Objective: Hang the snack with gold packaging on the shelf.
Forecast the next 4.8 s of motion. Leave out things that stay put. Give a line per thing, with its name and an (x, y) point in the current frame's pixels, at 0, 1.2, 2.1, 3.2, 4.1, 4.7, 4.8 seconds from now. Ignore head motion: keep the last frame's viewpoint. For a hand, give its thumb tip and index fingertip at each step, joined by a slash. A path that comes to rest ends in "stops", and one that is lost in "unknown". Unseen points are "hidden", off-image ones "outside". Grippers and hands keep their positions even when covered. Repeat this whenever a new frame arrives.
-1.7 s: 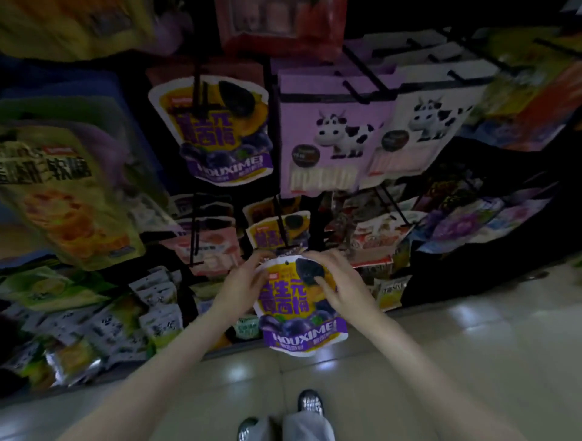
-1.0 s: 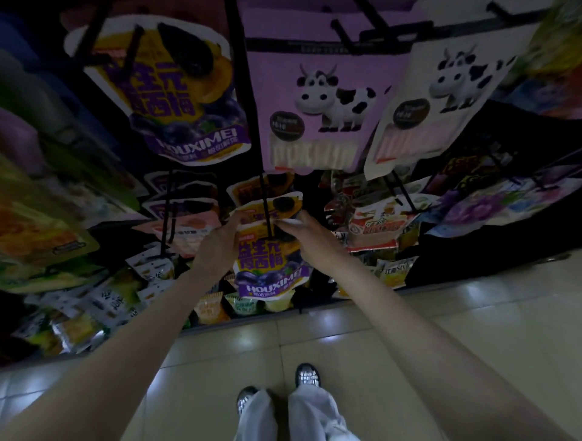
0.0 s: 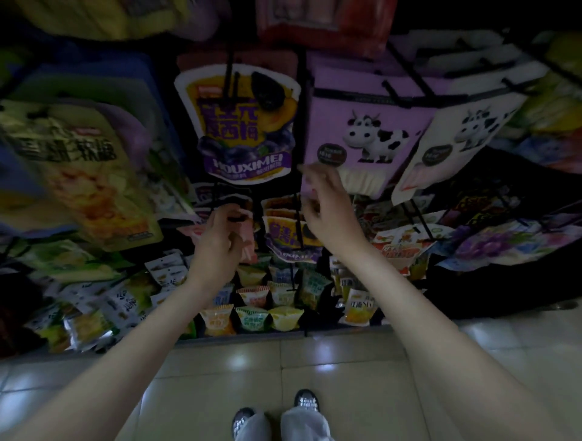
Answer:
purple and yellow prune pouch: (240, 124) (291, 311) (299, 273) (293, 256) stops
pink peach candy pack: (238, 58) (238, 58) (238, 58) (238, 58) (237, 139) (237, 259) (235, 289)
left hand: (235, 231)/(239, 207) (262, 282)/(259, 256) (265, 254)/(292, 234) (213, 214)/(216, 184) (167, 218)/(167, 170) (204, 221)/(177, 162) (214, 251)/(208, 201)
right hand: (302, 193)/(298, 163) (326, 286)/(304, 265) (325, 259)/(313, 237) (275, 164)/(283, 120) (271, 143)/(260, 141) (303, 209)/(304, 190) (289, 247)/(292, 200)

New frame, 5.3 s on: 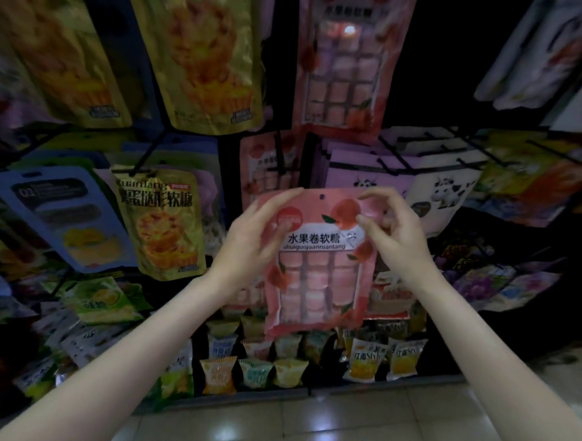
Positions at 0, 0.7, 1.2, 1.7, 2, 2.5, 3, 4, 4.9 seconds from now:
pink peach candy pack: (318, 260) (291, 221) (293, 228) (294, 183) (296, 204) (278, 205) stops
pink peach candy pack: (348, 64) (348, 64) (348, 64) (351, 47) (349, 53) (443, 41) (346, 105) (287, 236) (286, 243)
left hand: (289, 219)/(301, 188) (247, 205)/(260, 173) (253, 219)/(267, 183) (287, 149)/(300, 139) (288, 150)/(300, 149) (312, 87)/(283, 41) (295, 105)/(241, 15) (265, 218)/(250, 156) (261, 232)/(277, 188)
right hand: (355, 214)/(356, 195) (311, 183)/(295, 166) (314, 180)/(301, 162) (365, 81)/(410, 39) (384, 64)/(374, 59) (509, 6)/(502, 21) (418, 81)/(424, 46) (318, 202)/(308, 166) (310, 207)/(308, 173)

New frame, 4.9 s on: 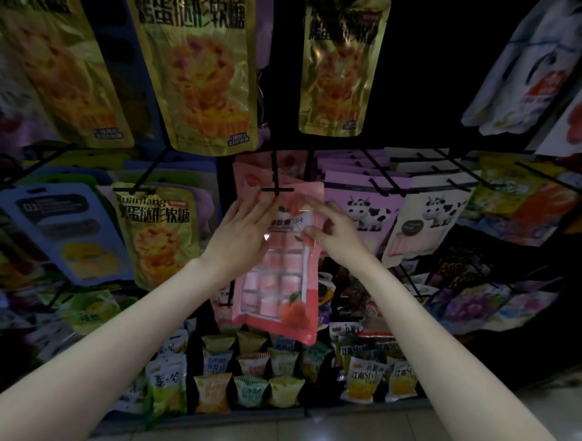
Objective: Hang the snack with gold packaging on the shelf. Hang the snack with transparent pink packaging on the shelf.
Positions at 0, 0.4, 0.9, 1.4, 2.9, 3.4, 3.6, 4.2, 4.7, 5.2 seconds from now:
pink peach candy pack: (280, 259) (279, 233) (277, 225) stops
gold egg tart candy pouch: (158, 236) (158, 236) (148, 241) (130, 260) (410, 53) (419, 63) (436, 56) (436, 51) (465, 40) (426, 41)
left hand: (256, 248)/(272, 206) (235, 241)/(243, 210) (137, 245)/(106, 211) (126, 247)/(94, 207) (397, 20)/outside (399, 24)/outside (413, 15)/outside (400, 18)/outside (387, 22)/outside (387, 33)/outside
right hand: (304, 225)/(302, 192) (311, 214)/(296, 186) (173, 239)/(189, 219) (165, 220)/(178, 210) (432, 23)/outside (432, 22)/outside (446, 11)/outside (448, 18)/outside (462, 17)/outside (442, 15)/outside

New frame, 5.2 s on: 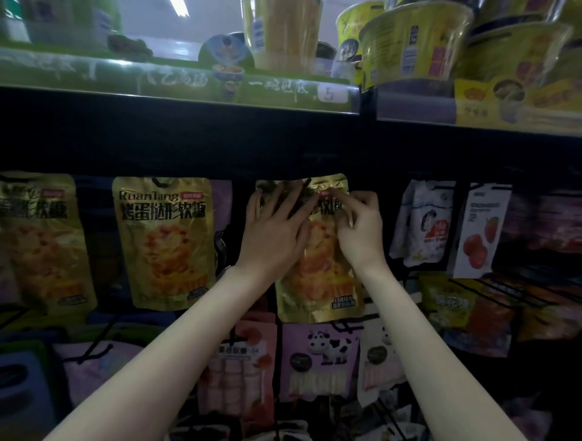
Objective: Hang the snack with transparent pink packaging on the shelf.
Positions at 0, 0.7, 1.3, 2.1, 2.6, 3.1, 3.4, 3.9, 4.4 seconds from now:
gold egg tart candy pouch: (316, 249) (256, 191) (256, 191) (256, 191) (256, 191) hidden hidden hidden hidden
gold egg tart candy pouch: (166, 243) (169, 242) (224, 261) (316, 243) (325, 247) (321, 247) (301, 247) (299, 232) (299, 232)
transparent pink candy bag: (96, 366) (96, 366) (96, 366) (96, 366) (96, 366) (96, 366) (96, 366) (96, 366) (130, 397)
left hand: (306, 219)/(308, 196) (135, 265)/(137, 226) (196, 235)/(193, 185) (313, 212)/(314, 181) (319, 201)/(315, 179) (313, 213)/(309, 189) (307, 220)/(303, 198) (181, 283)/(181, 269) (84, 358)/(96, 336)
right hand: (341, 206)/(333, 183) (189, 228)/(209, 203) (254, 225)/(239, 190) (348, 211)/(335, 183) (347, 208)/(329, 186) (350, 210)/(334, 187) (335, 226)/(326, 194) (228, 263)/(234, 234) (124, 357)/(147, 308)

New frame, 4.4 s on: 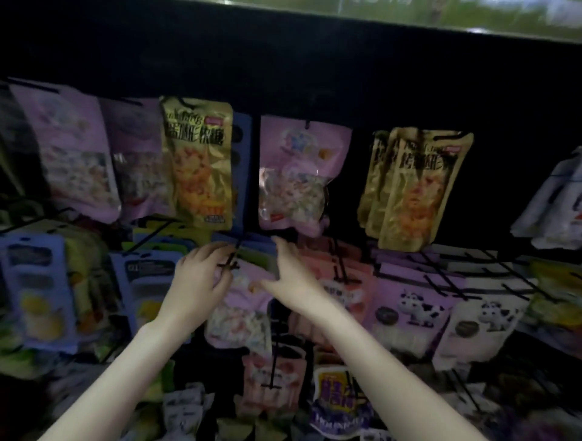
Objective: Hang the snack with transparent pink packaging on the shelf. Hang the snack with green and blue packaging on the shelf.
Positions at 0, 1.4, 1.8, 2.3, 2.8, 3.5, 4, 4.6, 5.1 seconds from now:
gold egg tart candy pouch: (199, 164) (199, 164) (199, 164) (200, 166) (211, 167) (461, 210) (463, 202) (477, 213) (472, 209)
transparent pink candy bag: (242, 307) (306, 186) (291, 179) (315, 176) stops
left hand: (229, 267)/(233, 252) (308, 163)/(316, 126) (277, 184)/(280, 147) (151, 210)/(151, 182) (186, 168)/(157, 108) (448, 207)/(462, 150) (467, 195)/(464, 147) (488, 169)/(481, 132) (475, 166)/(471, 134)
right hand: (255, 274)/(268, 238) (349, 133)/(336, 110) (324, 164)/(333, 128) (211, 165)/(221, 161) (239, 142)/(247, 153) (477, 185)/(516, 142) (483, 173)/(504, 133) (491, 172)/(501, 133) (483, 173)/(500, 129)

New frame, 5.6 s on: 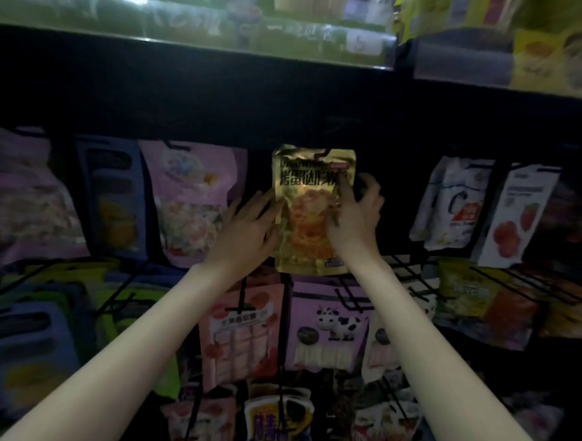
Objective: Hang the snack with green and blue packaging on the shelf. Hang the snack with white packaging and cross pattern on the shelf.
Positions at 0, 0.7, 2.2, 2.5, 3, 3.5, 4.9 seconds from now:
pink peach candy pack: (200, 419) (200, 419) outside (215, 402) (231, 360) (226, 363) (203, 343)
green snack pack: (136, 332) (136, 332) (136, 332) (136, 332) (136, 332) (136, 332) (106, 370)
left hand: (279, 225)/(279, 206) (220, 334)/(220, 303) (186, 432)/outside (204, 330)/(211, 335) (218, 299)/(223, 297) (213, 304)/(217, 299) outside/(4, 311)
right hand: (331, 207)/(340, 173) (278, 352)/(275, 317) (240, 426)/(236, 413) (261, 349)/(248, 335) (270, 324)/(259, 307) (265, 329)/(252, 303) (145, 339)/(153, 334)

